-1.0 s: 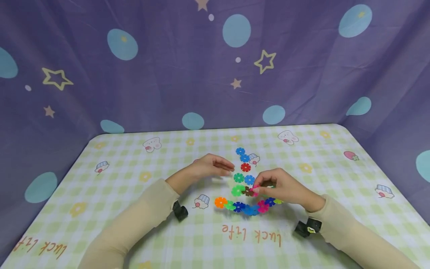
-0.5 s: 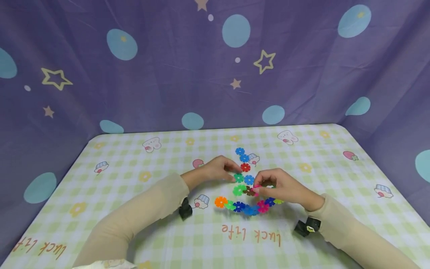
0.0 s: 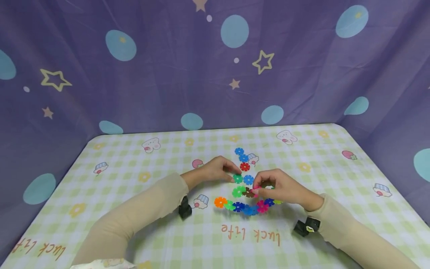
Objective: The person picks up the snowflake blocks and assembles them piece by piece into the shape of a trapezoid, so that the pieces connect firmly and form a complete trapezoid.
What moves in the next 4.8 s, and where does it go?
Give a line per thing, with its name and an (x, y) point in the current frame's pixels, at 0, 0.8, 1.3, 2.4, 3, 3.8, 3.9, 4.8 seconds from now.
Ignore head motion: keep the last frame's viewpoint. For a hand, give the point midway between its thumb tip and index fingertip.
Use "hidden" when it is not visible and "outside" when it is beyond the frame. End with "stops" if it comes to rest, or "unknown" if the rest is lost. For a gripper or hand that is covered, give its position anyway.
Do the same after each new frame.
green snowflake block: (237, 179) (231, 176) (231, 171) (231, 176) (231, 179) (234, 177) (237, 176) (248, 173)
left hand: (233, 178) (229, 178) (226, 171) (224, 177) (226, 179) (228, 168) (231, 169) (243, 178)
right hand: (250, 192) (250, 190) (244, 182) (240, 179) (237, 183) (242, 181) (244, 180) (247, 173)

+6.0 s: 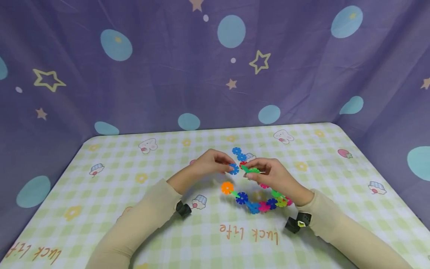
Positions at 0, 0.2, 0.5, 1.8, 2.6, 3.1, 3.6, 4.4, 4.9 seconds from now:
multicolored snowflake block chain: (271, 203) (271, 203) (271, 202) (272, 203) (271, 202) (271, 202) (270, 204) (264, 215) (258, 220)
blue snowflake block: (234, 169) (228, 162) (228, 165) (232, 169) (233, 166) (239, 158) (244, 157) (241, 159) (240, 160)
left hand: (230, 167) (224, 161) (224, 162) (227, 167) (228, 163) (228, 152) (238, 165) (235, 168) (231, 169)
right hand: (240, 171) (239, 170) (235, 172) (232, 176) (232, 173) (240, 166) (244, 165) (241, 169) (239, 170)

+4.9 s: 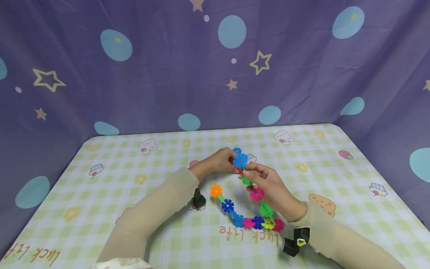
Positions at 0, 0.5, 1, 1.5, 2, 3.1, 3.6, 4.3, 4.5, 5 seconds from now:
multicolored snowflake block chain: (258, 222) (259, 221) (260, 221) (260, 221) (260, 221) (258, 228) (255, 229) (252, 233) (251, 236) (252, 245)
green snowflake block: (243, 171) (246, 170) (247, 169) (247, 169) (247, 168) (247, 173) (251, 170) (259, 174) (260, 179) (260, 185)
blue snowflake block: (240, 161) (242, 161) (242, 160) (242, 161) (244, 159) (245, 163) (249, 160) (258, 165) (259, 169) (258, 175)
red snowflake block: (239, 170) (235, 165) (230, 167) (234, 170) (236, 169) (240, 171) (244, 168) (253, 172) (254, 176) (254, 183)
left hand: (232, 170) (231, 164) (227, 166) (230, 167) (231, 167) (233, 169) (226, 160) (233, 152) stops
right hand: (239, 172) (241, 169) (237, 163) (239, 160) (241, 159) (243, 165) (246, 162) (253, 165) (252, 170) (252, 177)

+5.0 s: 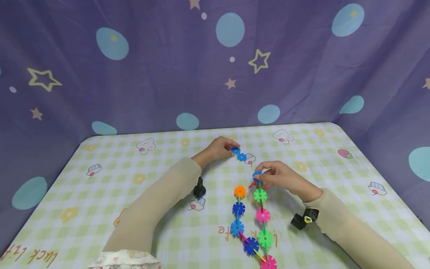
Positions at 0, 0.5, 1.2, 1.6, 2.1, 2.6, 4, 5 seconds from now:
multicolored snowflake block chain: (251, 246) (251, 248) (247, 239) (234, 232) (230, 232) (226, 229) (220, 227) (222, 226)
blue snowflake block: (257, 175) (257, 179) (256, 171) (253, 168) (251, 168) (253, 167) (254, 170) (262, 173)
red snowflake block: (253, 184) (251, 187) (249, 177) (244, 173) (243, 174) (244, 176) (246, 173) hidden
blue snowflake block: (236, 151) (233, 155) (225, 154) (227, 171) (233, 178) (234, 179) (237, 176) (246, 182)
left hand: (232, 151) (231, 154) (222, 155) (225, 169) (230, 176) (230, 175) (232, 174) (230, 155)
right hand: (251, 177) (248, 187) (246, 178) (242, 174) (239, 173) (243, 173) (240, 173) (242, 178)

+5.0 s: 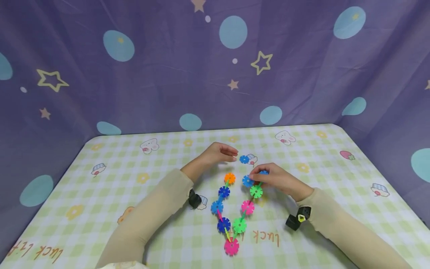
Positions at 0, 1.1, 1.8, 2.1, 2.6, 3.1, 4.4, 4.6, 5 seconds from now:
multicolored snowflake block chain: (224, 225) (224, 225) (224, 225) (223, 221) (221, 218) (221, 216) (219, 211) stops
blue snowflake block: (264, 173) (266, 182) (266, 183) (262, 178) (261, 176) hidden hidden hidden hidden
blue snowflake block: (248, 181) (250, 182) (250, 181) (247, 176) (246, 174) (247, 173) (247, 170) stops
blue snowflake block: (244, 159) (240, 159) (239, 173) (236, 173) (237, 173) (237, 172) (239, 169) stops
left hand: (232, 156) (236, 159) (232, 173) (229, 175) (231, 175) (232, 176) (233, 173) stops
right hand: (245, 177) (245, 178) (245, 177) (242, 171) (242, 168) (240, 167) (241, 171) stops

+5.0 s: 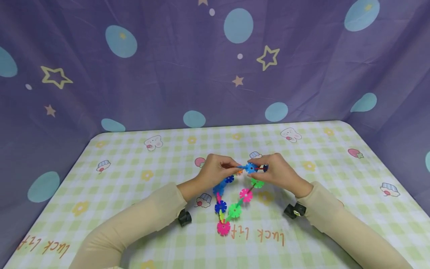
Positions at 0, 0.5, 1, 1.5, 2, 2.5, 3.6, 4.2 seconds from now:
multicolored snowflake block chain: (220, 208) (219, 207) (221, 204) (222, 203) (225, 213) (227, 219) (223, 221) (216, 220)
blue snowflake block: (251, 168) (250, 169) (254, 170) (255, 167) (254, 170) (253, 172) (253, 177) (253, 181)
right hand: (244, 170) (242, 171) (245, 171) (244, 170) (245, 171) (243, 172) (242, 175) (242, 178)

